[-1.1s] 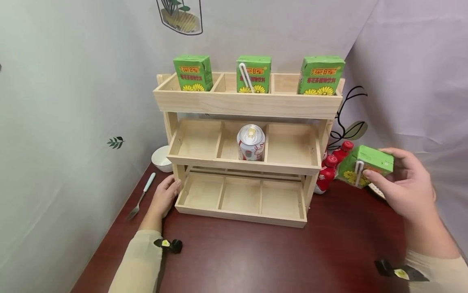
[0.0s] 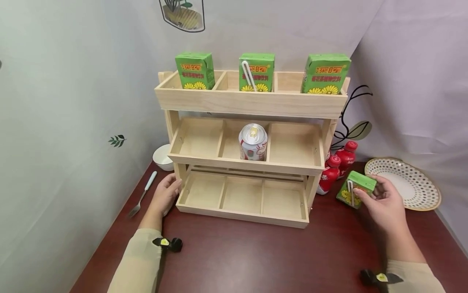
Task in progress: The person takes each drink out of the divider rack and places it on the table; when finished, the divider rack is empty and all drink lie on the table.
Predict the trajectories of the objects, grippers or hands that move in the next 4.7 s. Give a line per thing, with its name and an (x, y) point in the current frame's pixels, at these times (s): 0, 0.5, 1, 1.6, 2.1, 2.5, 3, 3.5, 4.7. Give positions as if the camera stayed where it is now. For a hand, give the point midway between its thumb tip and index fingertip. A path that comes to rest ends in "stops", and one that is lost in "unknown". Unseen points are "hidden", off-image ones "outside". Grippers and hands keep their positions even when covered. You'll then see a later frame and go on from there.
right hand: (363, 185) (366, 182) (367, 184) (364, 184) (366, 184) (370, 184) (369, 177) (348, 172) (263, 148)

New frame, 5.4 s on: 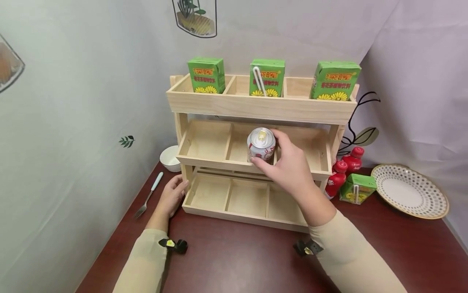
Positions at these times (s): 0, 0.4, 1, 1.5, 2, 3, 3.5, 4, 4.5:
silver and red soda can: (261, 145) (262, 145) (264, 146) (264, 161) (278, 191) (319, 226) (339, 225) (335, 218) (336, 210)
right hand: (259, 145) (258, 146) (260, 146) (262, 163) (277, 192) (323, 227) (344, 224) (340, 217) (339, 209)

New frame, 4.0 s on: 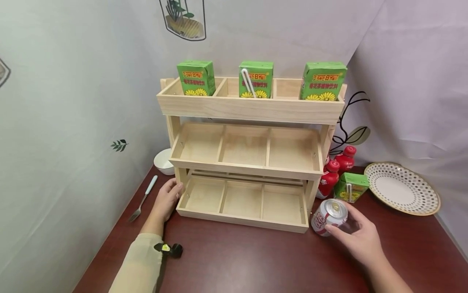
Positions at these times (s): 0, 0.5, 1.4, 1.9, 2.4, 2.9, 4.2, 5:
silver and red soda can: (328, 217) (329, 209) (328, 204) stops
right hand: (333, 216) (332, 208) (332, 203) (349, 197) (361, 174) (390, 126) (326, 68) (330, 68)

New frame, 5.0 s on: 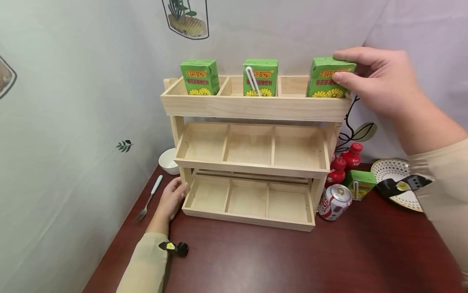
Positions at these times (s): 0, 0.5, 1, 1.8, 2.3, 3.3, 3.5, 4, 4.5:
green drink carton: (331, 79) (344, 63) (372, 62) (407, 92) (408, 128) (387, 189) (384, 197) (373, 206) (371, 212)
right hand: (336, 64) (357, 40) (392, 37) (432, 73) (432, 117) (405, 183) (398, 190) (385, 202) (384, 211)

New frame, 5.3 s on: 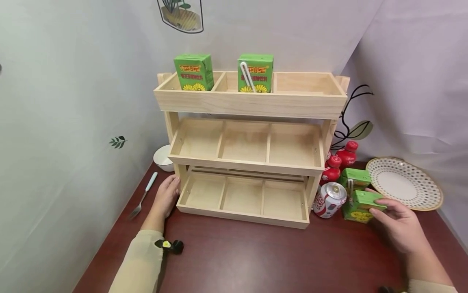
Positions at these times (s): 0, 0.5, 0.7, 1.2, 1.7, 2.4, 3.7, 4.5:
green drink carton: (363, 208) (364, 208) (365, 208) (364, 208) (363, 209) (363, 209) (338, 218) (338, 218)
right hand: (375, 210) (373, 210) (372, 209) (371, 209) (375, 205) (375, 197) (353, 150) (348, 118)

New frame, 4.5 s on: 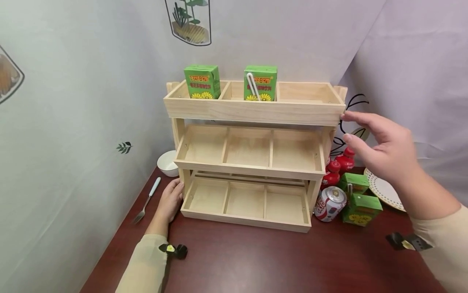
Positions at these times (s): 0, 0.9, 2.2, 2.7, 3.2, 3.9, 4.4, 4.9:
green drink carton with straw: (260, 84) (260, 84) (260, 84) (262, 84) (263, 83) (275, 72) (290, 69) (308, 79)
right hand: (347, 124) (325, 91) (274, 74) (265, 80) (268, 80) (284, 66) (303, 64) (323, 76)

